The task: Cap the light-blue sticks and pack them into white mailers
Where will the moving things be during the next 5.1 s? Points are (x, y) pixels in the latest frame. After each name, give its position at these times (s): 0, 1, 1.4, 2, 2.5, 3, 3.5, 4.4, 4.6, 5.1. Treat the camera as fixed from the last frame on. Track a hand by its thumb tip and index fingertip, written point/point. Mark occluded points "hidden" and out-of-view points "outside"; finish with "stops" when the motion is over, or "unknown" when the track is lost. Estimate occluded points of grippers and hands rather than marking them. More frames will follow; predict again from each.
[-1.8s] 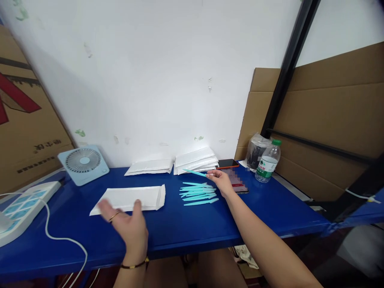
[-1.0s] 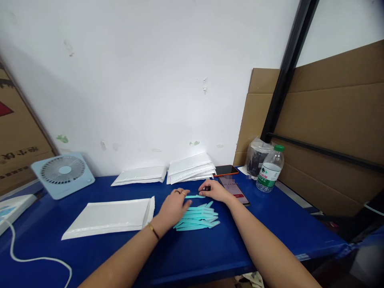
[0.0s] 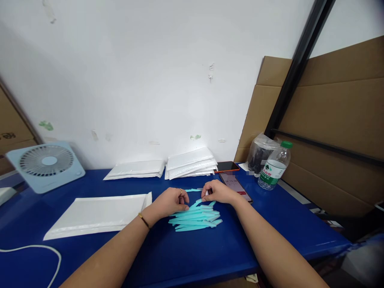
left hand: (190, 207)/(188, 205) (183, 195)/(181, 194) (185, 199)/(184, 200) (187, 204)/(183, 203) (182, 196)/(181, 197) (183, 195)/(182, 196) (183, 192)/(183, 193) (184, 197)/(183, 198) (186, 196)/(183, 195) (185, 200)/(183, 201)
right hand: (204, 201)/(203, 199) (206, 193)/(205, 193) (204, 200)/(205, 199) (203, 203)/(203, 200) (206, 192)/(206, 192) (201, 195)/(201, 192) (212, 200)/(209, 195) (204, 195)/(204, 194) (208, 195)/(207, 192) (206, 197)/(207, 196)

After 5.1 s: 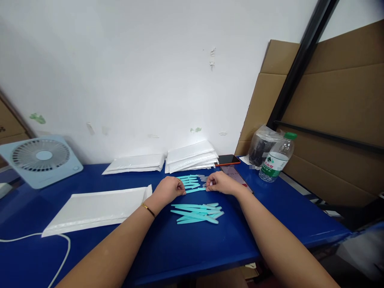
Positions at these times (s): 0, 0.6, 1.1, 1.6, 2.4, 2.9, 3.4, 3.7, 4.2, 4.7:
left hand: (185, 193)/(184, 194) (190, 200)/(187, 201) (185, 200)/(182, 199) (192, 198)/(188, 199) (187, 191)/(184, 191) (189, 199)/(187, 200) (193, 210)/(188, 208) (190, 194)/(185, 195) (198, 210)/(193, 206) (187, 193)/(182, 191)
right hand: (207, 190)/(208, 189) (209, 202)/(208, 198) (209, 197)/(208, 196) (212, 196)/(209, 195) (208, 188)/(207, 185) (203, 199)/(203, 196) (207, 189)/(208, 190) (209, 198)/(209, 197) (216, 209)/(214, 202) (212, 189)/(214, 186)

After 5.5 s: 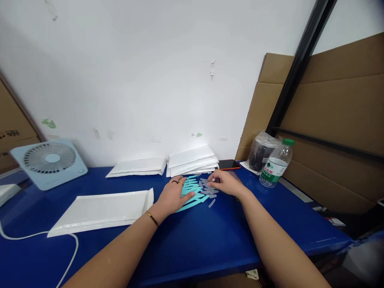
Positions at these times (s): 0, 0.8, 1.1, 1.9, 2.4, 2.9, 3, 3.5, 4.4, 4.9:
light-blue stick: (192, 205) (195, 230) stops
light-blue stick: hidden hidden (191, 191) (188, 190) (189, 185) (187, 183) stops
left hand: (194, 193)/(187, 180) (199, 208)/(192, 194) (182, 192)/(182, 193) (181, 191)/(181, 192) (183, 188)/(182, 187) (183, 192)/(183, 192) (184, 191)/(184, 192) (186, 197)/(184, 197) (186, 200)/(184, 198) (186, 193)/(183, 194)
right hand: (209, 185)/(208, 182) (208, 184)/(205, 185) (209, 184)/(207, 184) (206, 186)/(205, 186) (202, 186)/(203, 185) (202, 190)/(202, 190) (199, 189)/(198, 190) (208, 185)/(207, 186) (214, 186)/(213, 184) (202, 192)/(201, 191)

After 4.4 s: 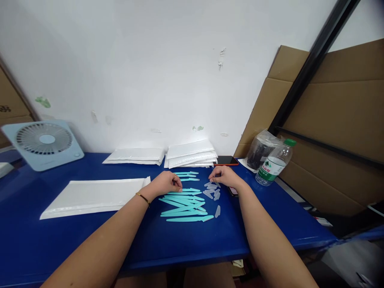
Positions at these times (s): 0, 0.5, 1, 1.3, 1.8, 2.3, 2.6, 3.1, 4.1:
left hand: (183, 191)/(181, 190) (183, 185)/(181, 185) (183, 196)/(182, 192) (183, 192)/(182, 191) (183, 188)/(182, 188) (187, 195)/(185, 192) (184, 188)/(182, 188) (185, 184)/(185, 181) (185, 192)/(182, 192)
right hand: (212, 180)/(210, 178) (199, 185)/(198, 184) (215, 185)/(214, 182) (209, 185)/(208, 184) (203, 187)/(201, 185) (212, 189)/(211, 186) (207, 185)/(206, 184) (203, 182)/(201, 180) (208, 191)/(204, 189)

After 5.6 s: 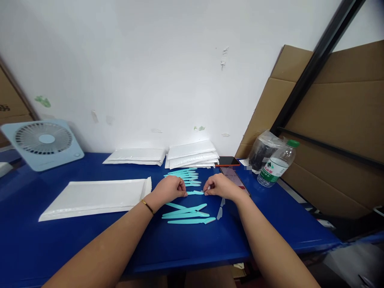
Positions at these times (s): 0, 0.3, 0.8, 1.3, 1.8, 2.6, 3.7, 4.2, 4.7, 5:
light-blue stick: (185, 215) (185, 215) (185, 215) (185, 215) (185, 215) (185, 215) (190, 208) (194, 200) stops
light-blue stick: (187, 210) (187, 210) (187, 210) (187, 210) (193, 205) (192, 197) (194, 192) hidden hidden hidden
light-blue stick: (179, 207) (179, 207) (188, 196) (190, 193) (193, 189) hidden hidden hidden hidden hidden
clear plastic cap: hidden hidden hidden hidden hidden (221, 194) (216, 195) (208, 197) stops
clear plastic cap: hidden hidden hidden hidden (220, 189) (212, 193) (202, 192) hidden hidden hidden
left hand: (188, 195)/(184, 194) (187, 187)/(185, 186) (180, 197)/(178, 195) (181, 194)/(180, 194) (191, 211)/(188, 205) (188, 198)/(184, 197) (193, 212)/(189, 209) (191, 204)/(187, 201) (187, 201)/(185, 201) (186, 200)/(186, 199)
right hand: (206, 195)/(205, 193) (202, 187)/(200, 185) (214, 195)/(212, 193) (203, 195)/(202, 193) (220, 185)/(219, 183) (212, 190)/(211, 189) (220, 198)/(217, 194) (212, 200)/(208, 198) (217, 199)/(212, 197) (215, 199)/(211, 197)

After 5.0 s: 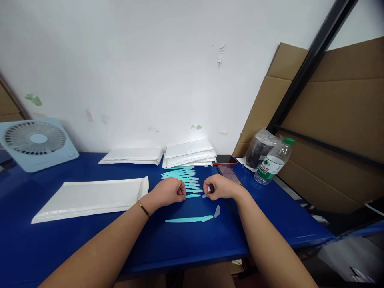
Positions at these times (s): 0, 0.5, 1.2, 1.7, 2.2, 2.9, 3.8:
light-blue stick: (188, 220) (188, 220) (188, 220) (188, 220) (196, 207) (195, 206) hidden
light-blue stick: (191, 196) (187, 181) (188, 184) hidden hidden hidden hidden
clear plastic cap: (217, 211) (217, 211) (217, 211) (217, 212) (211, 205) (203, 205) hidden
clear plastic cap: (205, 195) (200, 177) (196, 182) hidden hidden hidden hidden
left hand: (183, 198)/(184, 198) (182, 183)/(181, 184) (186, 186)/(184, 187) (192, 202)/(189, 193) (185, 208)/(188, 211) (185, 205)/(187, 209) (186, 194)/(180, 169)
right hand: (212, 197)/(208, 196) (207, 178)/(207, 181) (199, 185)/(200, 187) (222, 215)/(212, 205) (215, 209)/(213, 204) (207, 208)/(206, 205) (192, 199)/(189, 168)

